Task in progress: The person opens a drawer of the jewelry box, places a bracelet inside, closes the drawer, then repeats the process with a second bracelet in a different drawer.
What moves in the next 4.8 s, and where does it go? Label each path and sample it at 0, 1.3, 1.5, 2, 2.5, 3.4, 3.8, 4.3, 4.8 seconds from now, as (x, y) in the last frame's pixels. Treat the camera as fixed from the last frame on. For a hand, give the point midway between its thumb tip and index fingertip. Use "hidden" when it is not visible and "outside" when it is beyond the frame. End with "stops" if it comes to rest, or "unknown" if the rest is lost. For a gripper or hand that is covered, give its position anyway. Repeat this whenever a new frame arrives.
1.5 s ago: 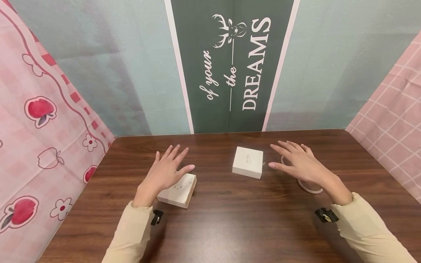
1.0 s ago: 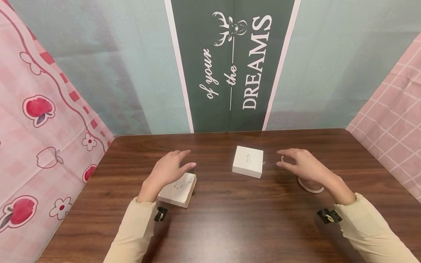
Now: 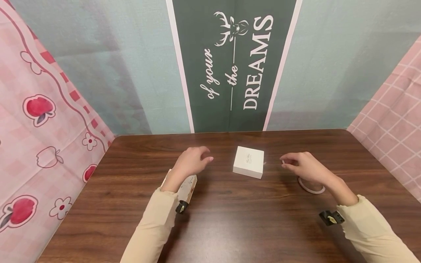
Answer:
left hand: (215, 156) (238, 162) (238, 162) (239, 164) stops

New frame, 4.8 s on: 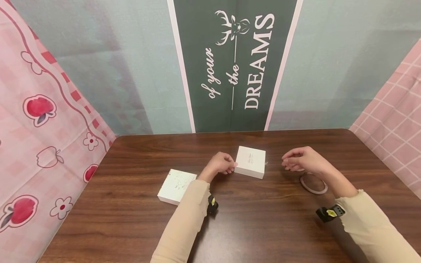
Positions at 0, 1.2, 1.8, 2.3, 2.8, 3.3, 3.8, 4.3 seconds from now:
tan box drawer with black lining: hidden hidden hidden (265, 162) (267, 163) (269, 166) (270, 166) (273, 167)
right hand: (290, 161) (276, 163) (275, 164) (276, 164) (279, 164) (284, 167) (288, 168) (293, 168)

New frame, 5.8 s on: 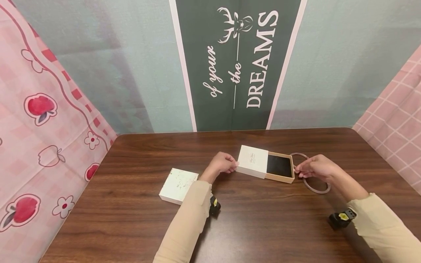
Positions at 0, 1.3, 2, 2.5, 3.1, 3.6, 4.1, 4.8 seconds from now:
right hand: (305, 171) (308, 172) (316, 164) (322, 165) (322, 160) (319, 160) (320, 162) (320, 164)

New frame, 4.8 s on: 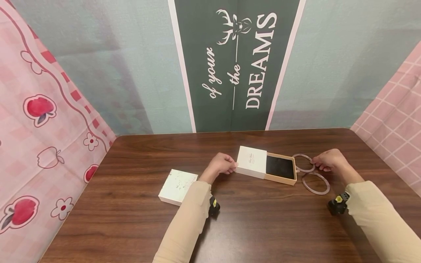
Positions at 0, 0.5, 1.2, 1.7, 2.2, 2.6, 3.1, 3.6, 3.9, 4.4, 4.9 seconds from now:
translucent pale pink bangle: (303, 163) (305, 162) (306, 160) (305, 159) (306, 154) (304, 151) (298, 154) (290, 161) (287, 163) (284, 164) (282, 165)
right hand: (319, 165) (319, 163) (320, 162) (321, 160) (322, 156) (320, 153) (313, 154) (307, 159) (303, 160) (299, 161) (299, 161)

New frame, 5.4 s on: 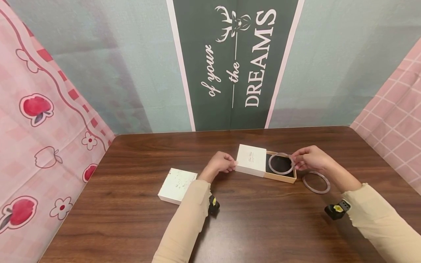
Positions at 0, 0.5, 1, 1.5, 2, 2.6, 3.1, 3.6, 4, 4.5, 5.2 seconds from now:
right hand: (299, 159) (299, 160) (302, 161) (306, 164) (305, 168) (303, 169) (302, 169) (303, 169) (302, 170) (302, 169) (299, 168)

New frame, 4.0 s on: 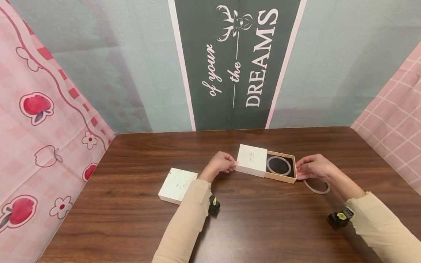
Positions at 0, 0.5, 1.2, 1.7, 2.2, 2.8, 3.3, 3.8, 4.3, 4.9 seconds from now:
tan box drawer with black lining: (281, 167) (281, 166) (279, 166) (277, 166) (276, 165) (274, 165) (273, 164) (271, 164) (270, 164) (268, 163)
right hand: (303, 170) (302, 169) (300, 169) (297, 167) (295, 167) (292, 166) (289, 165) (286, 165) (283, 164) (278, 163)

